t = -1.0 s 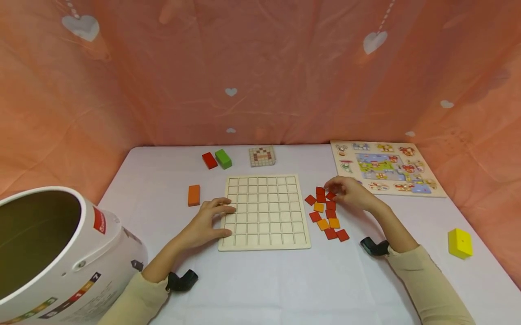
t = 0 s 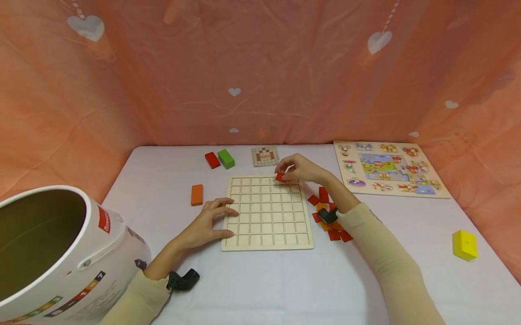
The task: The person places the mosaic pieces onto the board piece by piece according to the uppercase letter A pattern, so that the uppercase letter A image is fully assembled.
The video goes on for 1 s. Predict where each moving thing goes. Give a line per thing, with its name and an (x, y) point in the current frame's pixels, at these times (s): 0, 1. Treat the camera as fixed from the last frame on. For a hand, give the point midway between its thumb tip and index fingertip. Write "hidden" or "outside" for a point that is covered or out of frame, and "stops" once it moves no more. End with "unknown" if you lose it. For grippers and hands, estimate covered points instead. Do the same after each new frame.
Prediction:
red square mosaic tile: (280, 177) (265, 181)
right hand: (277, 176) (261, 176)

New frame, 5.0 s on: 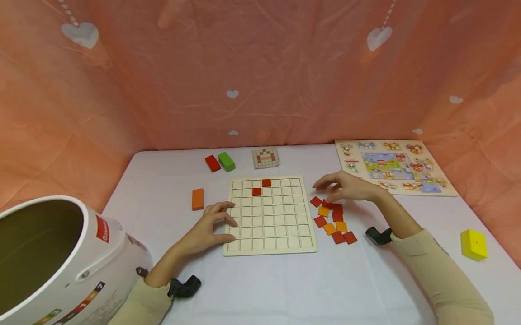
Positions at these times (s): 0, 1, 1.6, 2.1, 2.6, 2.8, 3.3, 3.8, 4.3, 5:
red square mosaic tile: (337, 209) (338, 211) (341, 213) (331, 203) (279, 185) (276, 188) stops

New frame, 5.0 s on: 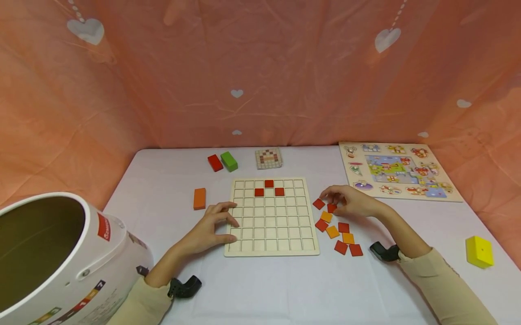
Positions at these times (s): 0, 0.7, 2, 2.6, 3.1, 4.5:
red square mosaic tile: (331, 208) (308, 190) (248, 202) stops
red square mosaic tile: (318, 204) (318, 204) (318, 204) (318, 204) (320, 206) (251, 209)
right hand: (324, 207) (301, 191) (249, 195) (312, 199) (315, 206) (247, 205)

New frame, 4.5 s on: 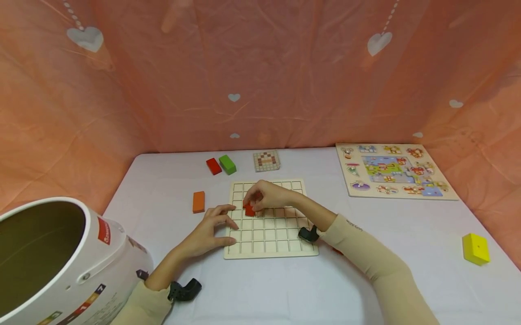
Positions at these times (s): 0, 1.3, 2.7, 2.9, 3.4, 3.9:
red square mosaic tile: hidden hidden (325, 218) (299, 211) (254, 222) (251, 223)
right hand: (246, 207) (270, 220) (317, 221) (290, 216) (249, 222) (252, 227)

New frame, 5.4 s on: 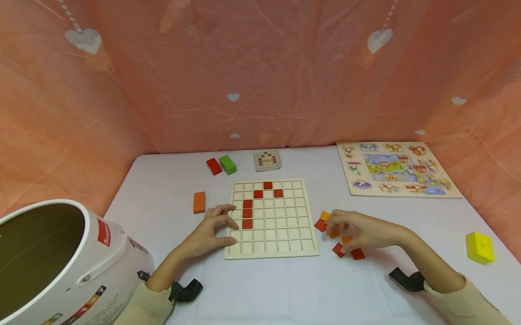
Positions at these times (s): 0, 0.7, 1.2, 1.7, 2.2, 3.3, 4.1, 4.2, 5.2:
red square mosaic tile: (357, 255) (357, 253) (359, 256) (312, 211) (290, 201) stops
red square mosaic tile: (321, 225) (321, 225) (321, 225) (321, 225) (321, 225) (322, 226) (328, 221) (321, 217) (291, 211)
right hand: (328, 244) (353, 257) (354, 258) (307, 212) (286, 199) (315, 229) (318, 221) (313, 218) (287, 211)

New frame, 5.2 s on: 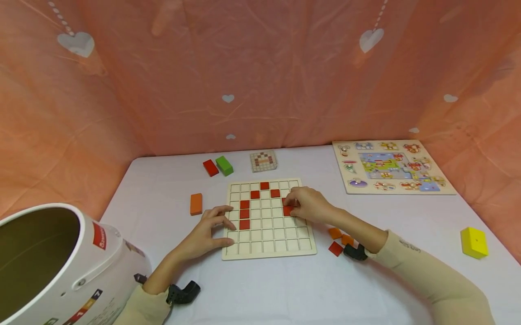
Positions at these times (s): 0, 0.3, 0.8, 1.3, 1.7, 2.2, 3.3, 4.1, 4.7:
red square mosaic tile: (336, 249) (336, 249) (335, 249) (338, 250) (313, 229) (291, 220) stops
orange square mosaic tile: (326, 216) (326, 216) (326, 216) (326, 216) hidden hidden (330, 217) (307, 209) (256, 212)
right hand: (284, 211) (293, 210) (325, 251) (330, 254) (306, 231) (286, 219) (322, 215) (301, 209) (256, 211)

